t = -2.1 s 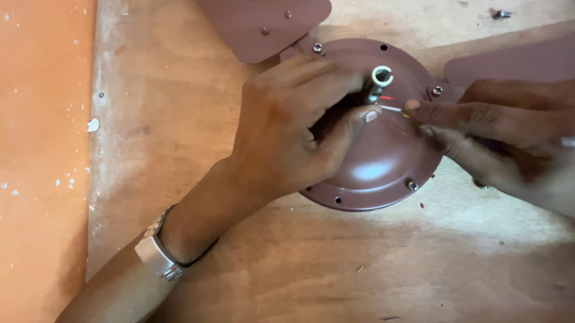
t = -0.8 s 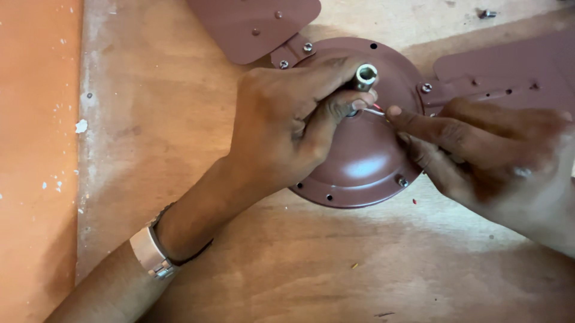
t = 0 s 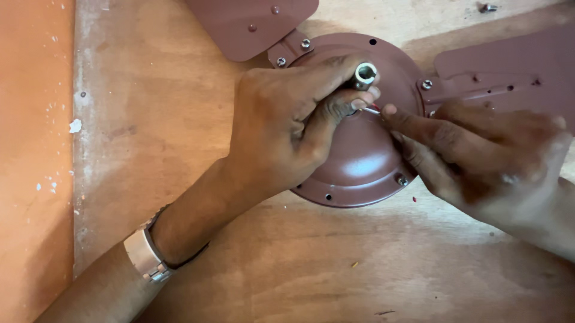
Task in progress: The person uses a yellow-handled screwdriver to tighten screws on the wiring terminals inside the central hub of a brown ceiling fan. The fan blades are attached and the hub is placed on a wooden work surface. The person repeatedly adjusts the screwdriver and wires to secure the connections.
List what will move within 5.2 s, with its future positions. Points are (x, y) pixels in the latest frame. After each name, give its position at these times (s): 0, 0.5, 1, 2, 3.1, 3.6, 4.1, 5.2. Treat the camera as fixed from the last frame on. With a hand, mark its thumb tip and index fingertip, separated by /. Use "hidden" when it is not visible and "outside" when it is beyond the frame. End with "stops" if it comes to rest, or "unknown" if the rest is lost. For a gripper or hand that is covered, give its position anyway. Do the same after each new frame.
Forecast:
yellow-handled screwdriver: (406, 128) (409, 127) (421, 133) (417, 133) (415, 133) (414, 134) (413, 132) (419, 133)
left hand: (366, 91)/(372, 64) (368, 94)/(367, 73) (358, 101)/(362, 58) (351, 96)/(365, 59) (354, 98)/(361, 64) (352, 98)/(361, 64) (352, 96)/(357, 68) (354, 98)/(359, 68)
right hand: (395, 134)/(396, 113) (396, 121)/(391, 108) (411, 136)/(399, 110) (414, 142)/(400, 107) (410, 148)/(396, 107) (411, 146)/(394, 106) (409, 145)/(393, 107) (420, 140)/(400, 107)

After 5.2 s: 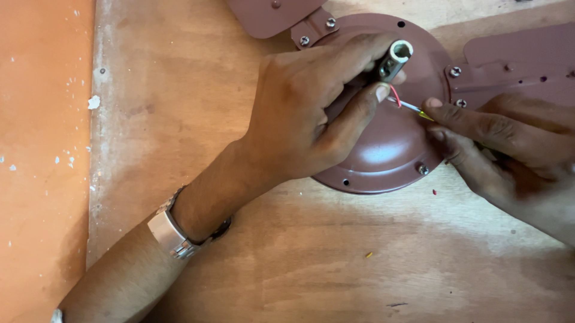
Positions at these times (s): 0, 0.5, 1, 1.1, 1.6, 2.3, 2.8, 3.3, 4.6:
left hand: (383, 85)/(393, 53) (381, 85)/(395, 49) (381, 87)/(396, 40) (381, 84)/(396, 38) (386, 85)/(395, 38) (381, 86)/(396, 41) (381, 84)/(394, 42) (379, 83)/(393, 43) (378, 83)/(395, 52)
right hand: (444, 133)/(427, 97) (443, 137)/(431, 106) (442, 139)/(432, 112) (444, 138)/(434, 108) (439, 136)/(438, 116) (434, 135)/(431, 117) (437, 131)/(430, 110) (433, 131)/(427, 104) (432, 120)/(428, 103)

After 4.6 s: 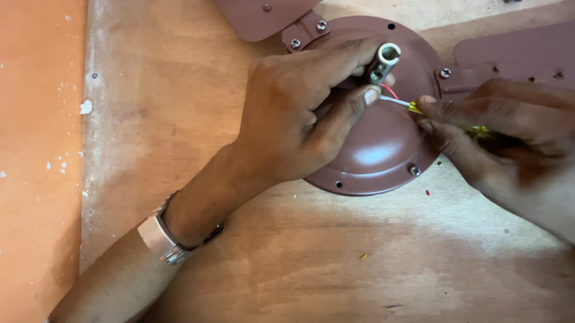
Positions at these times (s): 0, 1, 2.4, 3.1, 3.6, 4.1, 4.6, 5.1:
yellow-handled screwdriver: (436, 116) (434, 111) (435, 119) (430, 118) (429, 117) (415, 113) (418, 109) (443, 124)
red and yellow fan wires: (389, 90) (390, 84) (388, 89) (388, 89) (387, 89) (385, 86) (390, 84) (404, 91)
left hand: (371, 84)/(387, 53) (371, 83)/(381, 50) (370, 87)/(382, 48) (371, 88)/(382, 54) (367, 90)/(380, 48) (368, 82)/(381, 40) (379, 80)/(381, 49) (389, 79)/(395, 62)
right hand: (426, 120)/(422, 103) (430, 112)/(431, 102) (446, 113)/(425, 100) (439, 110)/(421, 99) (430, 117)/(418, 97) (402, 125)/(399, 97) (415, 124)/(406, 99) (437, 134)/(440, 112)

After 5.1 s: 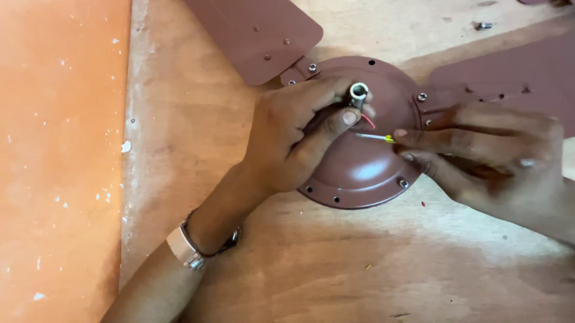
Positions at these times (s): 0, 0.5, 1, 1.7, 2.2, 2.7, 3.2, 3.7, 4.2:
yellow-handled screwdriver: (410, 143) (403, 145) (405, 155) (426, 133) (418, 134) (423, 138) (425, 139) (425, 144) (426, 139)
red and yellow fan wires: (367, 119) (357, 124) (359, 123) (365, 132) (366, 133) (368, 126) (368, 124) stops
left hand: (354, 111)/(358, 97) (350, 107)/(359, 85) (348, 107)/(362, 81) (357, 117)/(365, 93) (353, 123)/(361, 101) (356, 112)/(366, 96) (353, 112)/(369, 90) (352, 115)/(364, 86) (357, 116)/(363, 98)
right hand: (408, 151)/(405, 133) (399, 157)/(399, 137) (401, 159)/(400, 145) (429, 148)/(456, 127) (424, 154)/(442, 126) (422, 150)/(443, 143) (425, 151)/(448, 140) (431, 153)/(451, 145) (433, 148)/(452, 141)

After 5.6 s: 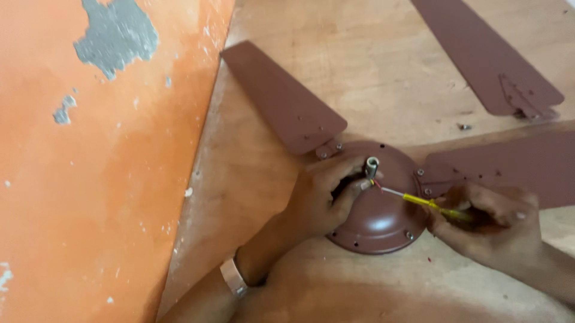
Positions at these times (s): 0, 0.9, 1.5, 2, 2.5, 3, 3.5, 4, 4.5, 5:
yellow-handled screwdriver: (425, 204) (419, 204) (417, 201) (416, 201) (412, 201) (412, 201) (409, 196) (409, 196) (406, 198) (403, 200)
left hand: (365, 180)/(372, 166) (365, 183)/(373, 166) (365, 181)/(371, 161) (364, 181)/(372, 160) (364, 180)/(369, 157) (364, 181)/(367, 158) (363, 181)/(370, 156) (360, 181)/(369, 154) stops
right hand: (428, 211)/(447, 209) (421, 210)/(445, 207) (421, 211)/(442, 211) (419, 210)/(441, 212) (416, 209)/(436, 211) (418, 216)/(442, 215) (417, 205)/(438, 210) (420, 210)/(433, 206) (414, 209)/(427, 216) (397, 205)/(407, 202)

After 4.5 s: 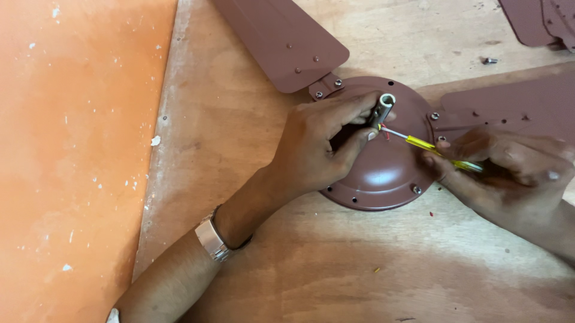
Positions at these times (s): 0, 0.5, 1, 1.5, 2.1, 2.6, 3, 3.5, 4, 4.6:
yellow-handled screwdriver: (428, 147) (425, 149) (425, 149) (443, 146) (433, 150) (435, 148) (434, 150) (429, 149) (427, 148) (423, 151)
left hand: (375, 130)/(387, 95) (371, 129)/(383, 93) (378, 130)/(388, 90) (384, 129)/(390, 99) (382, 129)/(390, 104) (382, 129)/(388, 109) (382, 131)/(392, 105) (379, 129)/(389, 105) (379, 136)/(386, 110) (368, 131)/(384, 98)
right hand: (437, 160)/(452, 167) (416, 156)/(430, 152) (419, 161)/(434, 152) (437, 159)/(454, 157) (439, 164)/(446, 158) (436, 159)/(446, 152) (432, 155)/(446, 151) (427, 150)/(440, 151) (427, 152)/(435, 148) (421, 156)/(438, 155)

